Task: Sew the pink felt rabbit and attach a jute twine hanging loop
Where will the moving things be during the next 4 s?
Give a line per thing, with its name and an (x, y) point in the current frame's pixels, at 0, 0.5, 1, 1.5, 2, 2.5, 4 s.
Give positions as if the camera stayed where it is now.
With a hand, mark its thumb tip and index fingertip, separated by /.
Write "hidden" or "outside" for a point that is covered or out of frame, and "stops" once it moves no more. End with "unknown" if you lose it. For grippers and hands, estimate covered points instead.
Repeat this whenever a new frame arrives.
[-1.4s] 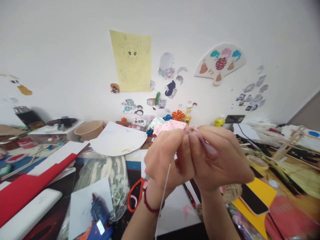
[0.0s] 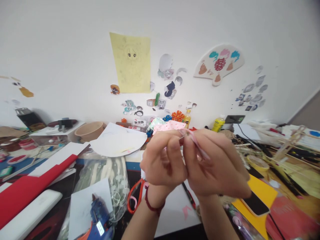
pink felt rabbit with twine loop: (193, 139) (193, 140) (190, 144) (191, 146) (192, 150) (204, 140) (197, 139)
thin white wire thread: (162, 150) (159, 145) (157, 150) (155, 153) (140, 178) (139, 179) (159, 186)
left hand: (178, 140)/(189, 139) (175, 137)/(186, 145) (172, 140)/(186, 147) (170, 145)/(180, 152) (175, 150)/(183, 148) (181, 142)/(185, 140) (179, 134)/(186, 133)
right hand: (192, 136)/(188, 136) (189, 146)/(187, 148) (193, 156)/(187, 152) (192, 160)/(193, 154) (191, 154)/(192, 151) (194, 141)/(198, 136) (193, 132)/(186, 135)

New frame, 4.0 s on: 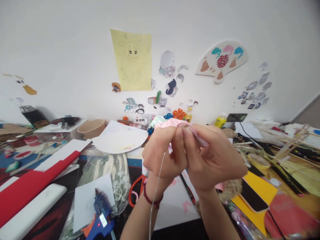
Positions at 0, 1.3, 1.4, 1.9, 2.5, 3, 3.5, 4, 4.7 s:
pink felt rabbit with twine loop: (196, 134) (180, 126) (179, 124) (181, 128) (184, 133) (186, 135) (185, 137) (192, 151) (176, 143)
thin white wire thread: (158, 179) (151, 157) (142, 161) (142, 162) (148, 162) (142, 170) (139, 163) (143, 147) (162, 162)
left hand: (179, 130)/(186, 129) (173, 125)/(176, 128) (173, 125)/(176, 128) (174, 129)/(178, 135) (179, 129)/(181, 140) (179, 132)/(182, 143) (173, 132)/(180, 144) (168, 126)/(178, 149) (178, 119)/(174, 141)
right hand: (193, 128)/(185, 130) (182, 130)/(177, 132) (181, 129)/(177, 130) (182, 132)/(181, 133) (190, 141)/(185, 136) (192, 143)/(184, 139) (190, 147)/(183, 141) (186, 166)/(187, 141) (180, 138)/(187, 134)

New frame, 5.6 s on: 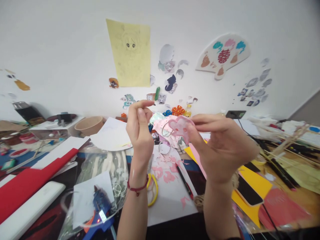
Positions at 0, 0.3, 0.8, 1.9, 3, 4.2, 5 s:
pink felt rabbit with twine loop: (180, 129) (186, 122) (188, 122) (194, 134) (193, 123) (201, 134) (205, 137)
thin white wire thread: (156, 123) (163, 140) (175, 168) (179, 174) (197, 211) (187, 195) (191, 196)
left hand: (142, 108)/(153, 103) (189, 126)/(183, 121) (186, 123)/(187, 121) (196, 129)/(193, 124) (191, 126)/(194, 124) (198, 128)/(197, 142) (199, 128)/(206, 134)
right hand: (189, 126)/(194, 131) (190, 126)/(195, 131) (190, 127)/(188, 133) (199, 126)/(203, 141) (191, 132)/(188, 133) (193, 126)/(189, 126) (194, 127)/(192, 137)

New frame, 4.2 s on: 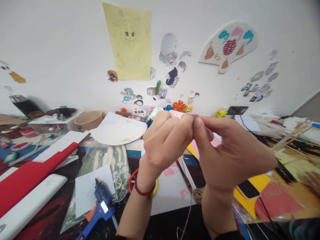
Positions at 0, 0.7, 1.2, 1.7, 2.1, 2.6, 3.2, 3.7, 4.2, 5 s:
pink felt rabbit with twine loop: (204, 128) (208, 131) (205, 122) (196, 123) (196, 123) (174, 130) (173, 121) (175, 123) (174, 121) (178, 126)
thin white wire thread: (189, 190) (192, 190) (191, 191) (182, 189) (179, 182) (148, 139) (106, 112) (60, 85) (63, 184) (153, 158)
left hand: (202, 122)/(200, 136) (202, 121)/(210, 128) (223, 137)/(219, 132) (212, 133)/(214, 115) (187, 120)/(194, 110) (187, 119)/(185, 115) (170, 107)/(171, 105) (174, 109)/(177, 113) (172, 107)/(172, 115) (182, 111)/(178, 119)
right hand: (196, 119)/(192, 120) (197, 120)/(194, 132) unknown

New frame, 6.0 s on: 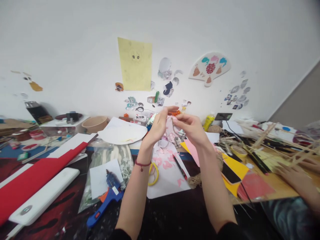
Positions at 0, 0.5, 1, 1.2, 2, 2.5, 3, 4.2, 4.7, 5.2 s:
pink felt rabbit with twine loop: (170, 126) (170, 117) (174, 118) (174, 119) (182, 115) (185, 114) stops
thin white wire thread: hidden hidden (137, 103) (148, 108) (157, 131) (162, 136) (162, 136) (169, 140) (164, 139) (166, 139)
left hand: (168, 107)/(179, 109) (171, 108)/(170, 114) (166, 106)/(168, 114) (166, 105)/(170, 113) (176, 113)/(180, 116) (179, 115)/(184, 115) (177, 116)/(183, 115) (180, 115)/(182, 118) (178, 114)/(184, 116) (180, 114)/(186, 115)
right hand: (172, 121)/(172, 121) (173, 115)/(173, 115) (179, 115)/(179, 114) (179, 115)/(179, 114) (182, 115)/(184, 112) (186, 115)/(184, 113) (184, 114)/(184, 112) (186, 117)/(183, 112) (185, 115)/(184, 111) (187, 114)/(187, 110)

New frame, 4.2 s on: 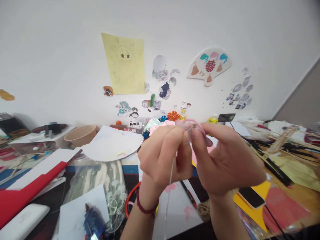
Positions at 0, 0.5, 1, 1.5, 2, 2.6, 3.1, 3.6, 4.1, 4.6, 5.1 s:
thin white wire thread: (170, 183) (161, 185) (164, 186) (171, 184) (164, 187) (169, 186) (161, 188) (165, 190) (168, 188) (169, 188) (171, 187)
left hand: (188, 133)/(191, 136) (183, 132)/(194, 135) (188, 132)/(198, 133) (189, 132)/(197, 135) (187, 134)/(199, 134) (192, 132)/(196, 134) (188, 133)/(201, 136) (189, 134)/(199, 136) (190, 137)/(196, 137) (190, 137)/(197, 138) (190, 133)/(199, 139)
right hand: (195, 133)/(193, 128) (194, 130)/(194, 125) (197, 129)/(198, 123) (192, 134)/(189, 129) (197, 129)/(199, 124) (194, 133)/(192, 127) (193, 130)/(198, 125) (195, 130)/(202, 125) (192, 133)/(197, 129) (195, 128)/(192, 139) (195, 132)/(189, 133)

